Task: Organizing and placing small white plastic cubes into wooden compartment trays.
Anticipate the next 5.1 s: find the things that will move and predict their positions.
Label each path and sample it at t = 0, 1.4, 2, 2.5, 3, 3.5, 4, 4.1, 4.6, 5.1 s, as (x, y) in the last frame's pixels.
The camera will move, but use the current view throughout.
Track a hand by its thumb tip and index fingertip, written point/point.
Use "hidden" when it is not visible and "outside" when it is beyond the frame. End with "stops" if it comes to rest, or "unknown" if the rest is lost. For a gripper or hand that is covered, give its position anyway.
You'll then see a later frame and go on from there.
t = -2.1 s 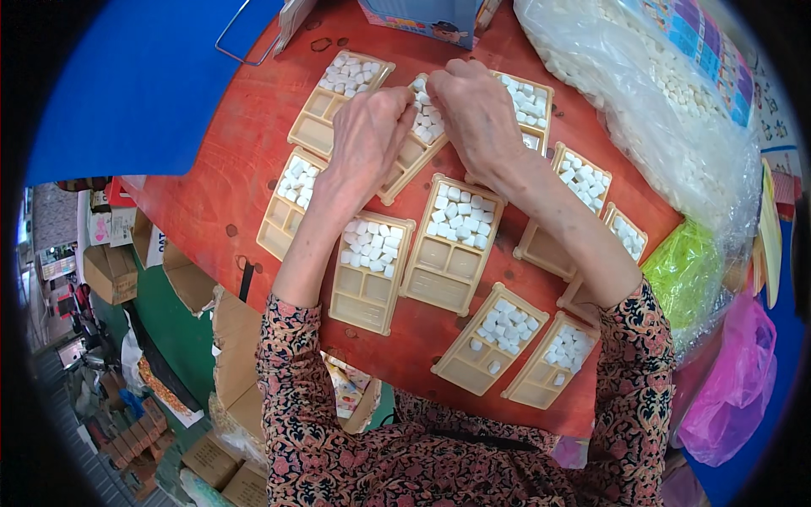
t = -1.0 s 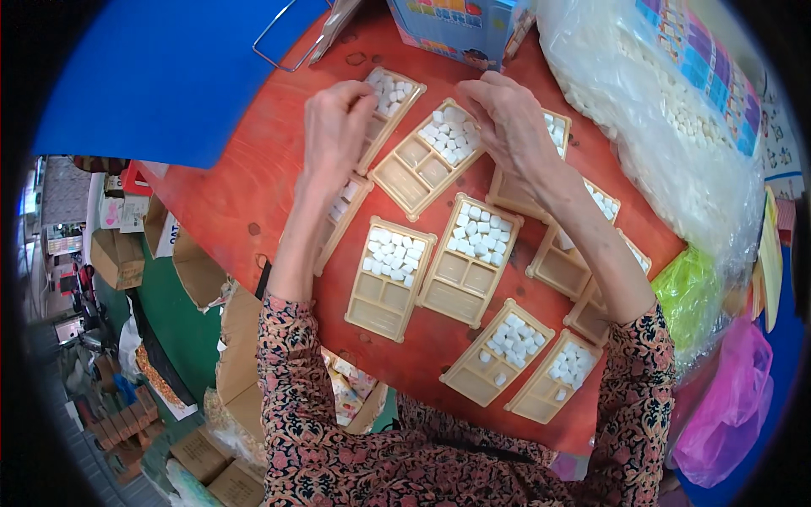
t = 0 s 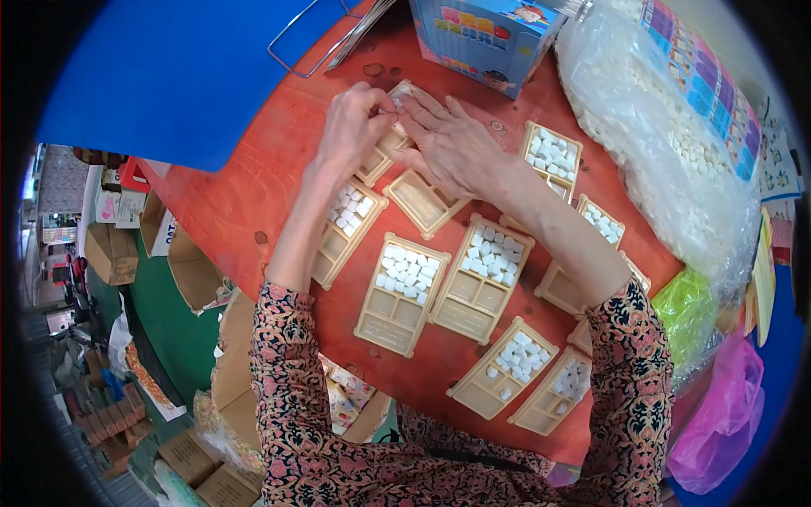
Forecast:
beige compartment tray with white cubes: (387, 137) (389, 133) (388, 133) (397, 127) (397, 126) (403, 128) (403, 125) (395, 128) stops
left hand: (389, 116)/(386, 109) (384, 105)/(385, 95) (383, 115)/(390, 100) (417, 128)/(407, 113) (411, 123)/(407, 114) (432, 120)/(421, 84) (427, 166)/(417, 111) (420, 170)/(410, 115) stops
right hand: (398, 155)/(405, 108) (416, 129)/(414, 92) (434, 138)/(413, 102) (463, 121)/(442, 95) (448, 116)/(439, 100) (455, 85)/(452, 80) (717, 80)/(730, 63) (669, 68)/(672, 39) (431, 131)/(424, 121) (438, 125)/(443, 128)

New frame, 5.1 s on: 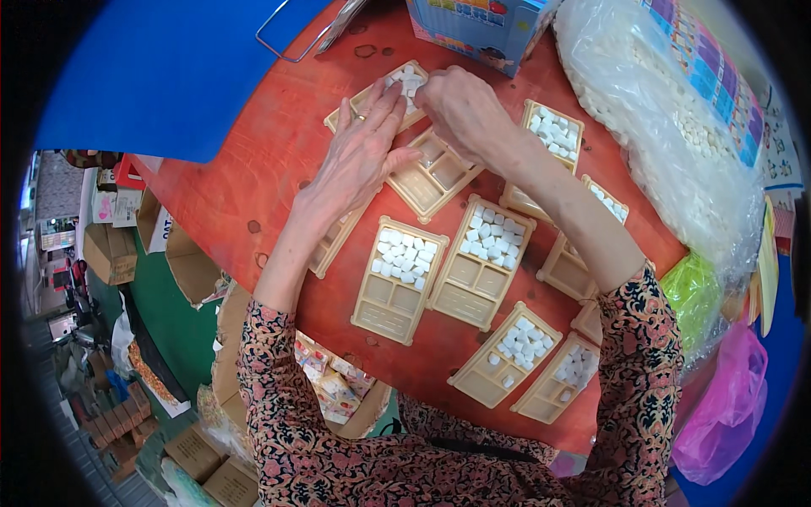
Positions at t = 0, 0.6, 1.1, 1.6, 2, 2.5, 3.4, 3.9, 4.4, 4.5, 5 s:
left hand: (418, 153)/(401, 98) (411, 147)/(390, 90) (414, 142)/(390, 87) (407, 144)/(386, 96) (397, 133)/(379, 88) (406, 132)/(388, 93) (392, 128)/(380, 101) (391, 129)/(382, 101) (392, 134)/(380, 105) (402, 134)/(390, 104) (402, 134)/(388, 112)
right hand: (433, 104)/(438, 106) (437, 80)/(436, 80) (414, 104)/(406, 78) (498, 55)/(487, 37) (685, 76)/(685, 73) (675, 70)/(675, 69) (684, 102)/(680, 101) (691, 135)/(688, 128) (677, 135)/(679, 131) (688, 129)/(690, 124) (485, 84)/(488, 75)

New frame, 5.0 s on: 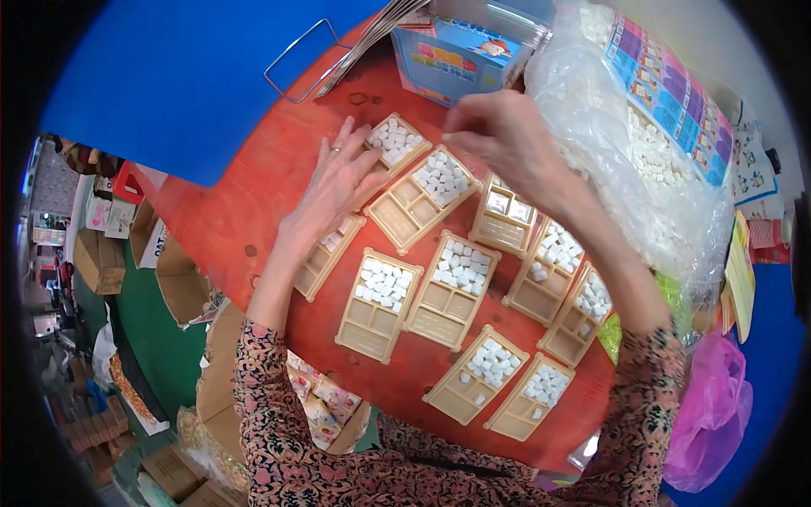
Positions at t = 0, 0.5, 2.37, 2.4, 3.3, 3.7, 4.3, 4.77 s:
small white cube: (446, 137) (371, 138) hidden hidden hidden hidden hidden hidden
left hand: (385, 177)/(374, 157) (384, 183)/(381, 157) (380, 167)/(374, 147) (382, 167)/(375, 143) (399, 184)/(390, 135) (477, 202)/(483, 154) (493, 214)/(497, 172) (490, 204)/(495, 173)
right hand: (454, 136)/(458, 127) (383, 135)/(381, 130) (407, 138)/(401, 131) (409, 137)/(402, 130) (516, 154)/(507, 144) (532, 185)/(537, 180) (537, 173)/(539, 170) (525, 182)/(528, 177)

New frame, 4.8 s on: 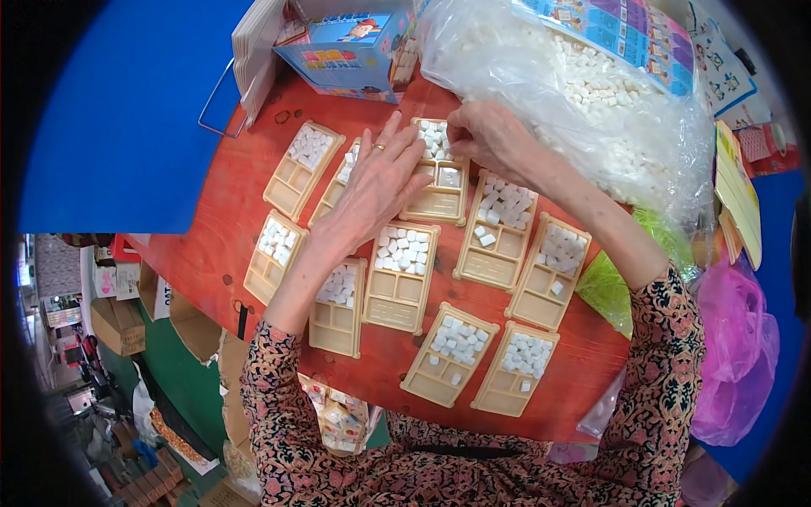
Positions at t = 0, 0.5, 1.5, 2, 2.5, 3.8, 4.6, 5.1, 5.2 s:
left hand: (425, 178)/(422, 146) (419, 153)/(422, 138) (403, 151)/(403, 141) (410, 174)/(420, 166) (410, 166)/(421, 154) (415, 165)/(423, 153) (425, 155)/(432, 137) (440, 159)/(441, 117) (448, 184)/(446, 132)
right hand: (457, 145)/(461, 139) (449, 125)/(453, 120) (457, 116)/(447, 109) (446, 190)/(440, 145) (456, 153)/(452, 147) (439, 144)/(430, 133) (456, 137)/(450, 132) (461, 123)/(460, 124) (469, 122)/(467, 122)

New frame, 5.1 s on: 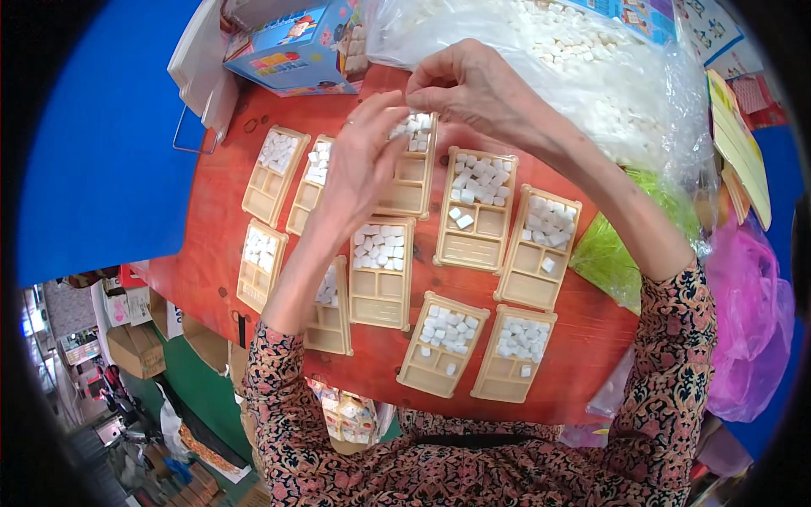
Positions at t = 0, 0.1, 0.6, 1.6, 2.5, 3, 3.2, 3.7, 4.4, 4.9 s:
left hand: (406, 143)/(400, 98) (419, 168)/(409, 113) (434, 191)/(419, 126) (419, 183)/(403, 121) (413, 182)/(394, 120) (427, 182)/(416, 122) (427, 183)/(416, 126) (422, 179)/(407, 115) (419, 180)/(400, 117) (422, 186)/(407, 117)
right hand: (416, 102)/(419, 102) (424, 99)/(425, 99) (440, 131)/(443, 126) (431, 122)/(433, 119) (421, 122)/(422, 122) (421, 60)/(418, 65) (469, 10)/(466, 16) (542, 7)/outside (418, 124)/(429, 119) (417, 93)/(420, 89)

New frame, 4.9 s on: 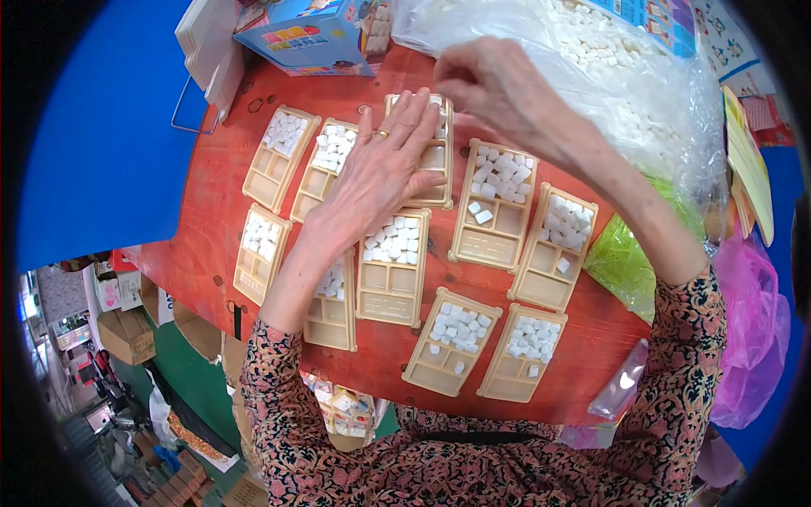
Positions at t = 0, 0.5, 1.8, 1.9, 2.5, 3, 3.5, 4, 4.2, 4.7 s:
small white cube: hidden hidden hidden hidden hidden hidden hidden (478, 179) (494, 130) hidden
left hand: (440, 178)/(429, 105) (441, 181)/(433, 112) (441, 175)/(427, 107) (437, 173)/(421, 106) (450, 187)/(436, 120) (474, 233)/(474, 171) (474, 203)/(470, 193) (473, 184)/(469, 178) (491, 132)/(485, 124) (556, 33)/(548, 17)
right hand: (445, 81)/(447, 78) (574, 11)/(572, 14) (560, 52)/(564, 56) (560, 51)/(563, 54) (557, 54)/(558, 52) (555, 54)/(558, 55) (557, 56)/(557, 56) (555, 52)/(556, 56) (555, 53)/(556, 57) (581, 47)/(579, 43)

